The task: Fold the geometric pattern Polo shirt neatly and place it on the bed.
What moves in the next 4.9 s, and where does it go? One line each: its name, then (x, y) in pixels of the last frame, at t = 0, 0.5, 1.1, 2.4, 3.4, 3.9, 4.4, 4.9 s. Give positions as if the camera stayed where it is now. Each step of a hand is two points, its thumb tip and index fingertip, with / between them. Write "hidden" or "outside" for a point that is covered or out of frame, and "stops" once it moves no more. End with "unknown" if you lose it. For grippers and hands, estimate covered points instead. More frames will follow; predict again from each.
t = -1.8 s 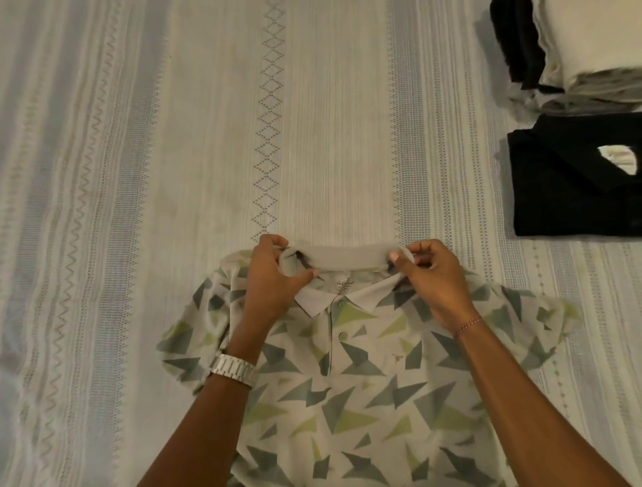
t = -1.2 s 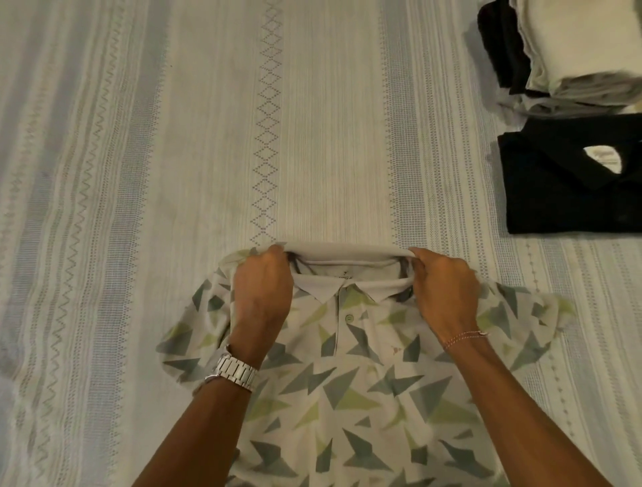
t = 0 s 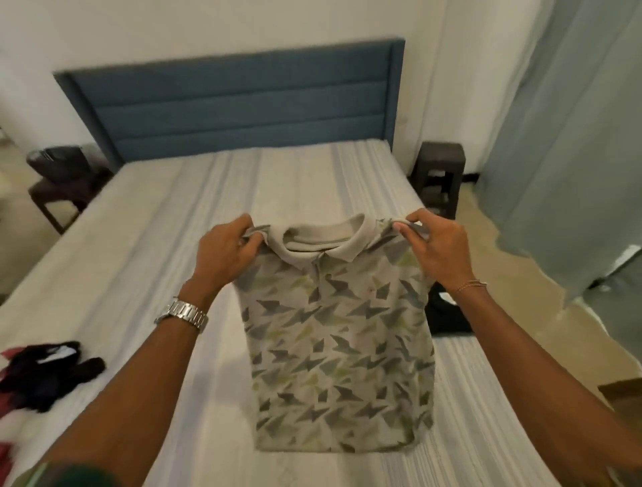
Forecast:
grey polo shirt with green geometric pattern: (336, 336) (327, 260) (329, 284) (333, 272) (304, 228) (249, 295) outside outside
left hand: (259, 233)/(247, 240) (131, 38)/(144, 82) (197, 29)/(206, 27) (253, 41)/(290, 49) (50, 1)/(83, 30) outside unknown
right hand: (396, 222)/(405, 227) (487, 29)/(503, 32) (423, 15)/(416, 54) (377, 53)/(356, 47) outside outside unknown

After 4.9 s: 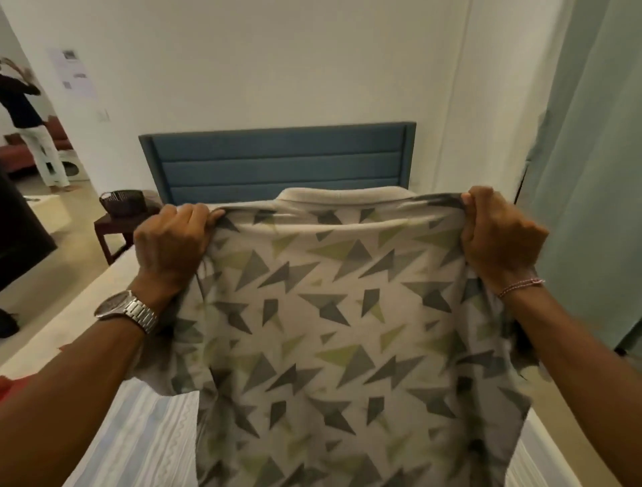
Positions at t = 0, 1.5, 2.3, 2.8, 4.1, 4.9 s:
grey polo shirt with green geometric pattern: (346, 377) (342, 437) (339, 449) (337, 438) stops
left hand: (216, 209)/(196, 225) (287, 326)/(280, 330) (276, 413)/(271, 407) outside outside outside
right hand: (474, 193)/(481, 205) (370, 322)/(378, 328) (390, 413)/(396, 404) outside outside outside

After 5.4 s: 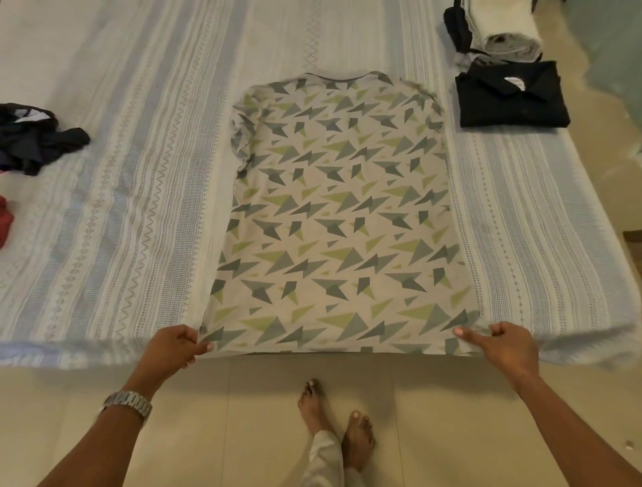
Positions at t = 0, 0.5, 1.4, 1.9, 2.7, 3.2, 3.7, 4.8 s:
grey polo shirt with green geometric pattern: (341, 211) (335, 210) (335, 210) (323, 201) (329, 185) (333, 181) (338, 174) (327, 189)
left hand: (212, 353)/(195, 352) (305, 277)/(278, 241) (400, 143)/(390, 117) (409, 107)/(405, 93) (433, 111)/(416, 93) (442, 103)/(418, 88) (451, 109)/(436, 94) (423, 96)/(415, 77)
right hand: (450, 330)/(490, 340) (430, 273)/(447, 257) (434, 128)/(444, 120) (415, 92)/(420, 99) (461, 91)/(473, 95) (492, 83)/(499, 96) (500, 76)/(499, 86) (476, 134)/(488, 139)

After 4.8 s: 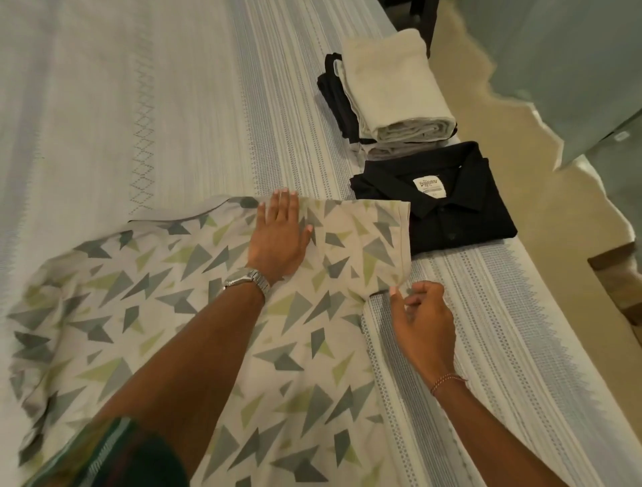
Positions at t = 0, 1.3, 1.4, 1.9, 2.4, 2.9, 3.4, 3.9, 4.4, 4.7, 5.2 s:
grey polo shirt with green geometric pattern: (211, 372) outside outside outside outside outside (169, 477) outside outside outside outside
left hand: (308, 225)/(292, 194) (378, 462)/(389, 455) (382, 460)/(393, 457) outside outside outside outside outside outside outside outside
right hand: (392, 289)/(412, 289) outside outside outside outside outside outside outside outside outside outside

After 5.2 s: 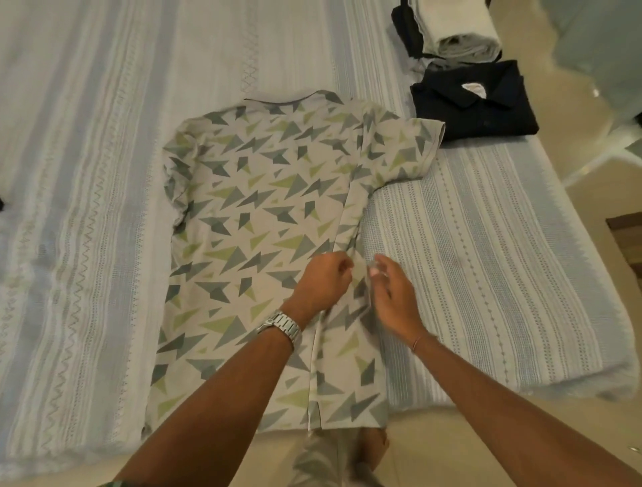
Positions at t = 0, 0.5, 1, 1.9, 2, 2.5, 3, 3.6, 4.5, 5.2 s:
grey polo shirt with green geometric pattern: (273, 256) (269, 240) (268, 215) (274, 242) (273, 241) (273, 245) (274, 249) (271, 255) (263, 248) (267, 258)
left hand: (346, 269)/(348, 268) (365, 208)/(358, 185) (308, 103)/(336, 111) (278, 139)/(281, 144) (281, 134)/(277, 144) (259, 144)/(265, 136) (296, 163)/(293, 185) (303, 226)/(298, 224) (314, 330)/(308, 329) (323, 294)/(320, 270)
right hand: (373, 269)/(375, 255) (403, 145)/(400, 153) (317, 88)/(313, 91) (346, 143)/(352, 140) (322, 152)/(331, 149) (299, 186)/(298, 185) (327, 190)/(322, 188) (301, 257)/(311, 264) (305, 377)/(325, 369) (334, 335)/(341, 309)

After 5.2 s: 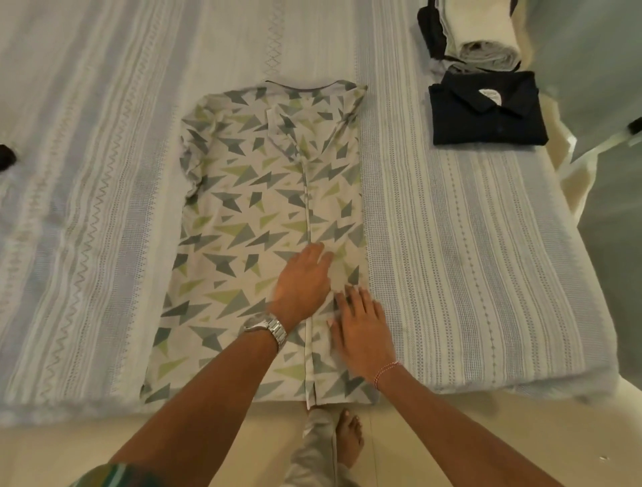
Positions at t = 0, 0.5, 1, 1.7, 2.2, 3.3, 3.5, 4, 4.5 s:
grey polo shirt with green geometric pattern: (269, 241) (269, 241) (269, 241) (268, 230) (267, 225) (280, 239) (281, 241) (279, 238) (271, 226)
left hand: (327, 277)/(326, 254) (323, 224)/(322, 204) (328, 162)/(323, 151) (347, 95)/(341, 99) (341, 87)/(331, 89) (275, 119)/(267, 127) (277, 114)/(266, 115) (272, 110)/(263, 109) (337, 78)/(329, 84)
right hand: (334, 317)/(342, 294) (339, 234)/(343, 219) (338, 161)/(343, 144) (358, 94)/(358, 94) (352, 79)/(354, 75) (282, 140)/(297, 140) (276, 154)/(285, 150) (275, 150)/(279, 150) (332, 130)/(330, 131)

